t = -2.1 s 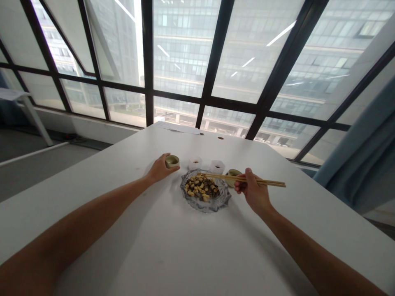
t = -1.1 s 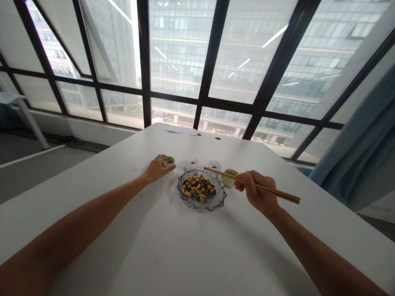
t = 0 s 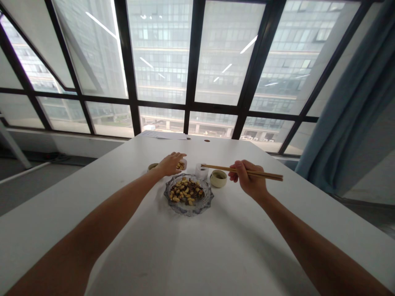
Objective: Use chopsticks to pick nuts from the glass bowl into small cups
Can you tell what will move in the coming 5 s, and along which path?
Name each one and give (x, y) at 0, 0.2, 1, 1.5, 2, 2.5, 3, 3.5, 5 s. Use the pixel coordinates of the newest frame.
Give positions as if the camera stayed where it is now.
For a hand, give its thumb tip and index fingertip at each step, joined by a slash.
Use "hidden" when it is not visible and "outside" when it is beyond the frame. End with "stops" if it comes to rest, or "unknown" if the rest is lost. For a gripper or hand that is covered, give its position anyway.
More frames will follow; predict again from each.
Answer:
wooden chopsticks: (241, 171) (241, 171) (242, 171) (246, 170) (225, 181) stops
left hand: (180, 171)/(187, 157) (183, 171)/(183, 156) (202, 174)/(210, 157) (202, 171)/(200, 160) (163, 171)/(160, 161) (164, 172)/(155, 160) stops
right hand: (235, 161)/(230, 171) (236, 160)/(231, 170) (234, 163)/(230, 172) (233, 157)/(228, 175) (214, 172)/(213, 183) (214, 175)/(218, 186) (213, 177)/(218, 189) (215, 175)/(217, 184) (212, 177)/(217, 187)

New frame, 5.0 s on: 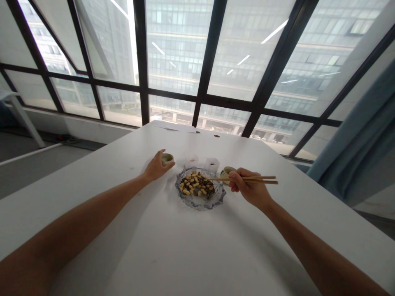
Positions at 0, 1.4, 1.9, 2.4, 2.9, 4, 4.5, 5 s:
wooden chopsticks: (241, 179) (246, 189) (277, 167) (281, 167) (274, 167) (248, 181) (245, 182) (244, 175)
left hand: (173, 163)/(166, 150) (176, 168)/(170, 150) (206, 164)/(200, 150) (228, 187)/(231, 170) (228, 184)/(229, 170) unknown
right hand: (228, 173)/(231, 183) (231, 184)/(229, 186) (261, 158)/(261, 171) (262, 158)/(266, 172) (258, 158)/(260, 172) (230, 176)/(234, 188) (231, 174)/(233, 187) (238, 163)/(234, 173)

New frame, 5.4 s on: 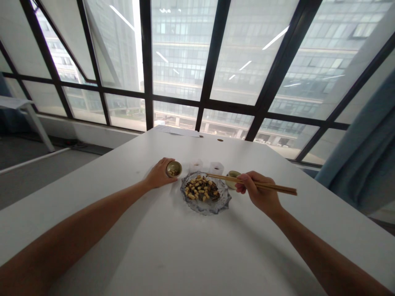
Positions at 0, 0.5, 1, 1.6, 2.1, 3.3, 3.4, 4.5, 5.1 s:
wooden chopsticks: (249, 183) (251, 181) (257, 183) (260, 182) (262, 178) (240, 185) (243, 184) (249, 194) (248, 192)
left hand: (177, 179)/(175, 161) (177, 178)/(174, 160) (181, 168)/(173, 156) (196, 169)/(200, 153) (219, 173)/(219, 158) (181, 166)/(177, 157) (179, 167)/(173, 156) stops
right hand: (240, 174)/(237, 182) (244, 171)/(240, 180) (246, 174)/(242, 181) (247, 174)/(243, 179) (252, 170)/(249, 176) (228, 179)/(228, 190) (230, 177)/(229, 187) (230, 189)/(235, 198) (230, 185)/(239, 199)

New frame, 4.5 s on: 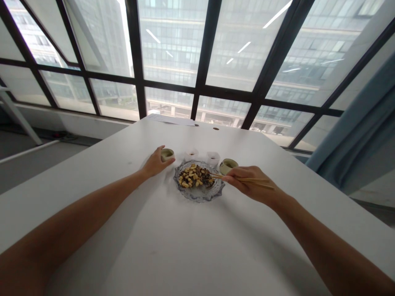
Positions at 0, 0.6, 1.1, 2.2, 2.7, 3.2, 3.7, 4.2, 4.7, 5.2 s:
wooden chopsticks: (242, 180) (242, 179) (245, 177) (252, 174) (266, 159) (258, 166) (252, 163) (256, 162) (254, 165) (251, 164)
small translucent plastic cup: (213, 158) (213, 158) (213, 158) (213, 158) (213, 158) (214, 158) (218, 156) (214, 157) (217, 154) (221, 155)
left hand: (174, 159)/(165, 146) (174, 159)/(165, 146) (174, 159)/(165, 146) (175, 163)/(169, 149) (178, 155)/(169, 142) (211, 163)/(215, 147) (214, 163)/(219, 145) (213, 163)/(213, 147) (210, 162)/(221, 147) (213, 163)/(225, 149)
right hand: (223, 177)/(229, 184) (224, 172)/(232, 185) (226, 169)/(234, 184) (243, 162)/(234, 173) (260, 144)/(249, 156) (248, 156)/(245, 167) (242, 155)/(239, 162) (249, 152)/(244, 160) (242, 154)/(239, 166) (244, 152)/(238, 162)

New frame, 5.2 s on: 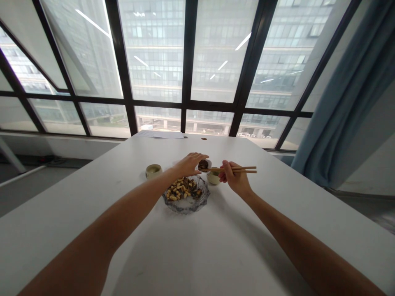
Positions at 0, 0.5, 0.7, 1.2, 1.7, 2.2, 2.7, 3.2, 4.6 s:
wooden chopsticks: (231, 170) (233, 168) (234, 167) (250, 161) (243, 167) (236, 168) (222, 178) (215, 190) (218, 199)
left hand: (201, 173)/(210, 159) (200, 172)/(204, 156) (199, 170)/(200, 155) (213, 181)/(215, 165) (214, 186)/(218, 170) (181, 161)/(185, 155) (160, 170)/(154, 163) (163, 171)/(156, 164) (164, 181)/(160, 166)
right hand: (223, 161)/(221, 170) (229, 157)/(224, 167) (228, 159)/(225, 168) (242, 152)/(239, 163) (233, 159)/(235, 170) (221, 158)/(222, 175) (213, 169)/(212, 178) (203, 183)/(204, 192) (207, 195)/(205, 199)

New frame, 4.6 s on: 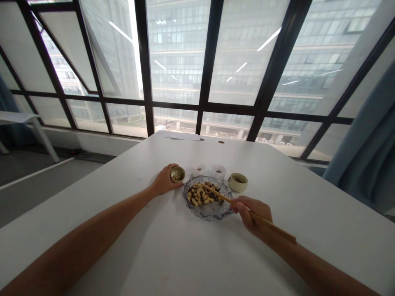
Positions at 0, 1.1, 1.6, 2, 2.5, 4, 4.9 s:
wooden chopsticks: (246, 210) (251, 192) (243, 202) (238, 204) (236, 202) (256, 188) (252, 191)
green ceramic cup: (178, 174) (172, 171) (173, 172) (173, 171) (168, 168) hidden (173, 172)
left hand: (182, 183)/(178, 167) (180, 175)/(171, 166) (180, 175)/(171, 165) (180, 175)/(171, 165) (196, 172)/(192, 160) (191, 172)/(189, 162) (176, 175)/(171, 164)
right hand: (234, 203)/(229, 207) (250, 180)/(240, 188) (233, 194)/(234, 203) (225, 199)/(224, 202) (224, 197)/(221, 202) (240, 181)/(245, 195) (235, 185)/(246, 198)

